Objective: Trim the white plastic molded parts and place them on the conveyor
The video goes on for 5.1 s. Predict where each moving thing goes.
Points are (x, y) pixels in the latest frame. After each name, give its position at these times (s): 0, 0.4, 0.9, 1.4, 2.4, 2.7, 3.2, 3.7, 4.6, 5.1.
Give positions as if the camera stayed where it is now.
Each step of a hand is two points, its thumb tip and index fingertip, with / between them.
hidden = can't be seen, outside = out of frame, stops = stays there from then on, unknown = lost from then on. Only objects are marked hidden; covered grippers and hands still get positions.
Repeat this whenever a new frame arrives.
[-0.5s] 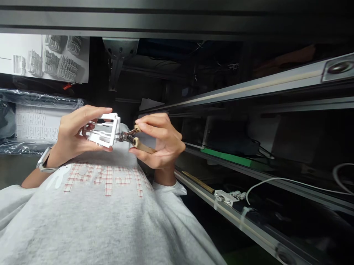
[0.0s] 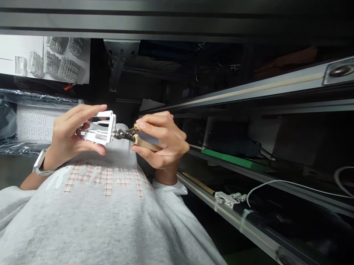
stack of white plastic molded parts: (100, 128) (94, 125) (92, 125) (94, 129) (110, 153) (100, 133) (95, 116) (94, 112) (92, 110) (92, 114)
cutting nippers with beige handles: (133, 135) (130, 132) (128, 132) (130, 136) (133, 134) (136, 130) (126, 135) (123, 131) (125, 130) (122, 132)
left hand: (108, 153)/(111, 106) (107, 148)/(104, 102) (106, 146)/(100, 103) (107, 150)/(103, 107) (111, 163)/(115, 141) (109, 145)/(107, 118) (106, 124)/(92, 99) (105, 121)/(90, 95) (104, 119)/(89, 93) (103, 120)/(88, 96)
right hand: (131, 146)/(134, 128) (128, 142)/(129, 125) (126, 140)/(128, 127) (128, 142)/(130, 130) (128, 139)/(133, 128) (130, 138)/(137, 126) (117, 140)/(125, 130) (115, 135)/(122, 127) (116, 136)/(123, 129) (114, 137)/(121, 132)

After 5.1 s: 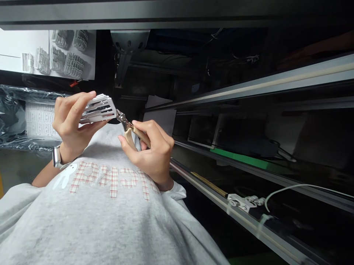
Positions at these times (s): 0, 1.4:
stack of white plastic molded parts: (98, 110) (95, 119)
cutting nippers with beige handles: (130, 129) (129, 137)
left hand: (110, 117)/(95, 91) (113, 132)/(91, 101)

